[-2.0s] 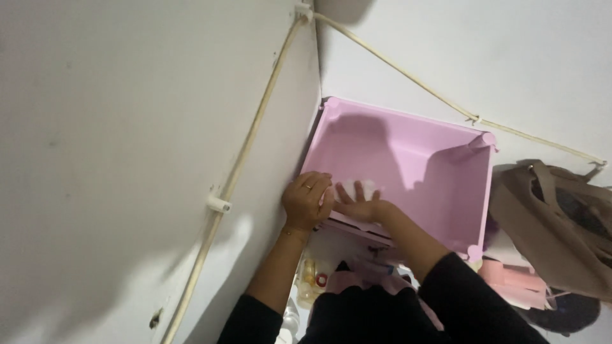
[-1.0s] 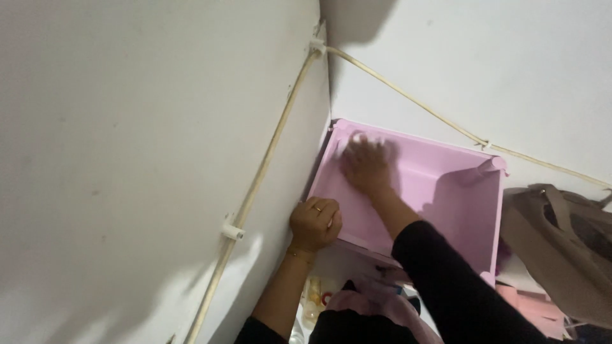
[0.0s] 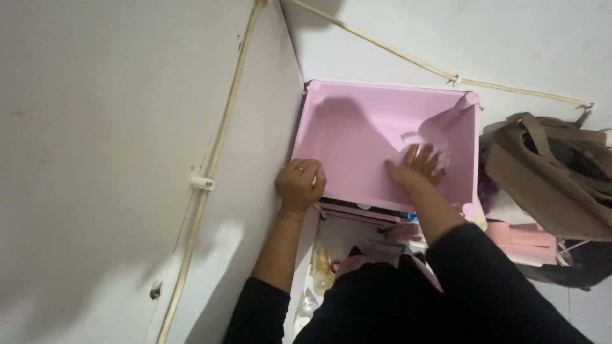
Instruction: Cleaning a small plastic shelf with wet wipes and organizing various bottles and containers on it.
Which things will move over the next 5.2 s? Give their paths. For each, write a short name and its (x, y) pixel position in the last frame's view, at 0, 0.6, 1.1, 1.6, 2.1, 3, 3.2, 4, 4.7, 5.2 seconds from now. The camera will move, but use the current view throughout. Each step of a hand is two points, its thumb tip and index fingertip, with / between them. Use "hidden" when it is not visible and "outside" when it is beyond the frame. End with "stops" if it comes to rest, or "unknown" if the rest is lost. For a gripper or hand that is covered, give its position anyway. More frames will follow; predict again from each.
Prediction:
white wet wipe: (426, 153) (372, 175) (395, 133) (417, 159) (349, 157) (339, 80) (340, 105) (351, 124) (360, 142) (327, 124)
right hand: (388, 154)/(418, 138) (347, 187)/(352, 176) (361, 151)/(368, 131) (377, 171)/(401, 152) (321, 187)/(323, 169) (324, 114)/(330, 98) (326, 134)/(327, 111) (352, 197)/(337, 183) (355, 149)/(383, 124) (322, 144)/(317, 120)

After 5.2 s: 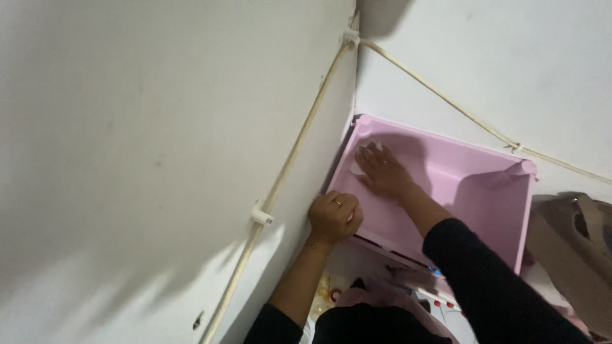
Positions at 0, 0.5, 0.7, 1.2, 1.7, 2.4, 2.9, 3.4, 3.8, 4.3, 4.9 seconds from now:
white wet wipe: (365, 156) (374, 145) (368, 170) (389, 239) (416, 331) (475, 302) (465, 286) (467, 289) (462, 287) (472, 300) (467, 315)
red and white baby powder bottle: hidden hidden hidden hidden hidden hidden hidden hidden hidden (386, 249) (425, 202)
left hand: (356, 203)/(353, 205) (356, 199)/(353, 201) (359, 201)/(354, 204) (357, 202)/(352, 207) (369, 224)/(371, 223) (368, 292)/(372, 291) (386, 281)/(387, 275) (418, 229)/(416, 216) (417, 231)/(411, 217) (405, 258)/(394, 243) (467, 230)/(459, 197)
right hand: (356, 174)/(356, 149) (360, 171)/(358, 148) (358, 204)/(350, 181) (391, 233)/(371, 224) (437, 328)/(418, 322) (481, 289)/(476, 274) (460, 246)/(466, 221) (466, 258)/(468, 226) (478, 263)/(474, 241) (493, 277)/(486, 263) (492, 301)/(487, 285)

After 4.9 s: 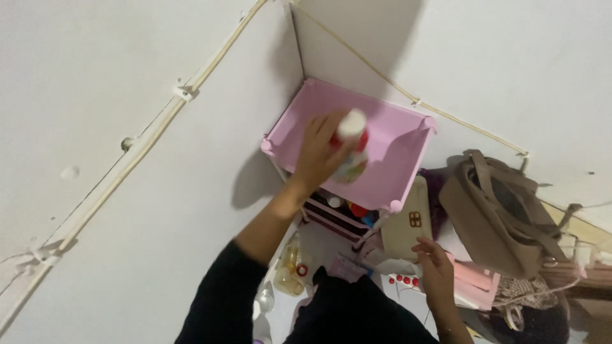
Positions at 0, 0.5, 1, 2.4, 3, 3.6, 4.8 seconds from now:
white wet wipe: (400, 268) (417, 278) (413, 272) (400, 315) (395, 274) (400, 278) (398, 270)
red and white baby powder bottle: (350, 148) (396, 130) (404, 130) (397, 120) stops
white bottle with orange cap: hidden hidden hidden hidden (307, 212) (381, 142) (379, 144)
left hand: (356, 144)/(348, 116) (403, 119)/(412, 96) (406, 130)/(408, 98) (321, 180)/(320, 171) (306, 225)/(307, 214) (378, 161)/(381, 137) (378, 153)/(372, 129)
right hand: (421, 254)/(418, 241) (441, 270)/(439, 258) (435, 260)/(433, 250) (421, 302)/(423, 293) (413, 260)/(414, 252) (416, 266)/(416, 256) (418, 261)/(415, 251)

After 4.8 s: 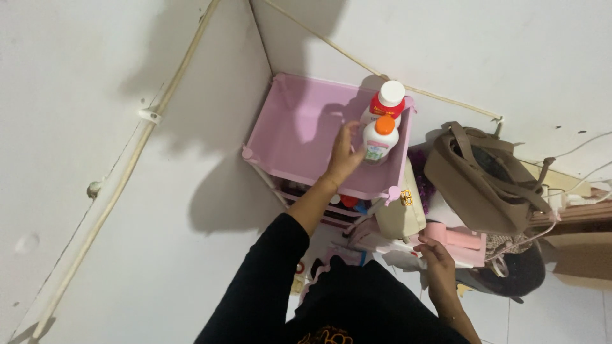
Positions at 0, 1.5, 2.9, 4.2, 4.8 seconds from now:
white wet wipe: (405, 259) (422, 205) (434, 209) (390, 195) (434, 172)
red and white baby powder bottle: (385, 107) (387, 216) (395, 223) (370, 175) (394, 220)
left hand: (371, 146)/(360, 121) (377, 226)/(382, 193) (381, 250)/(389, 201) (334, 156)/(356, 143) (379, 206)/(382, 178)
right hand: (424, 247)/(419, 237) (436, 197)/(410, 180) (439, 198)/(421, 189) (367, 234)/(367, 202) (425, 163)/(417, 148)

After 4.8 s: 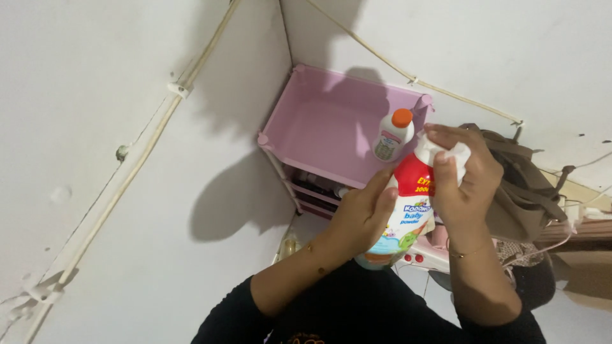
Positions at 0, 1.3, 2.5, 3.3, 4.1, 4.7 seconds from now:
white wet wipe: (451, 158) (412, 196) (402, 186) (423, 279) (446, 187) (450, 192)
red and white baby powder bottle: (406, 205) (381, 165) (362, 166) (369, 97) (396, 106) (401, 98)
left hand: (393, 190)/(397, 165) (354, 137)/(369, 131) (334, 155)/(370, 145) (386, 102)/(351, 76) (381, 121)/(373, 102) (377, 119)/(373, 97)
right hand: (444, 147)/(436, 135) (396, 194)/(418, 158) (399, 189)/(398, 158) (443, 255)/(425, 245) (436, 175)/(440, 156) (387, 135)/(408, 106)

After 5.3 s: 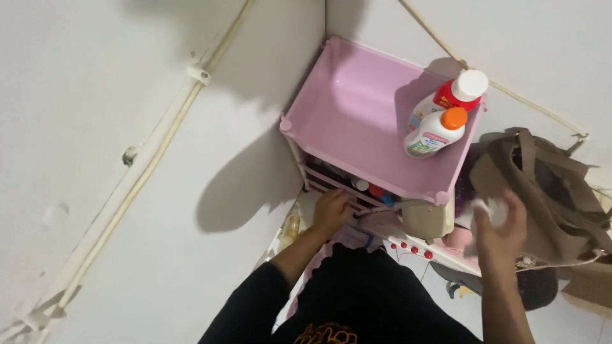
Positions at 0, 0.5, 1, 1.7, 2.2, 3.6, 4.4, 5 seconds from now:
white wet wipe: (488, 212) (501, 304) (382, 230) (400, 244) (418, 258) (449, 240) (428, 167) (380, 235)
small clear bottle with white cap: (361, 184) (348, 190) (336, 196) (294, 244) (355, 114) (343, 138) stops
yellow bottle with red cap: (376, 191) (376, 191) (376, 191) (368, 191) (398, 245) (429, 272) (395, 239) (388, 219)
left hand: (348, 202)/(353, 196) (366, 182)/(366, 172) (338, 210)/(330, 188) (296, 256)/(286, 234) (361, 118)/(350, 93) (408, 258)/(423, 224) (390, 207)/(408, 194) (363, 184)/(389, 184)
right hand: (476, 208)/(502, 192) (496, 284)/(516, 278) (384, 234)/(384, 222) (365, 198)/(379, 189) (391, 252)/(416, 230) (438, 205)/(417, 195) (434, 172)/(444, 130) (376, 241)/(398, 198)

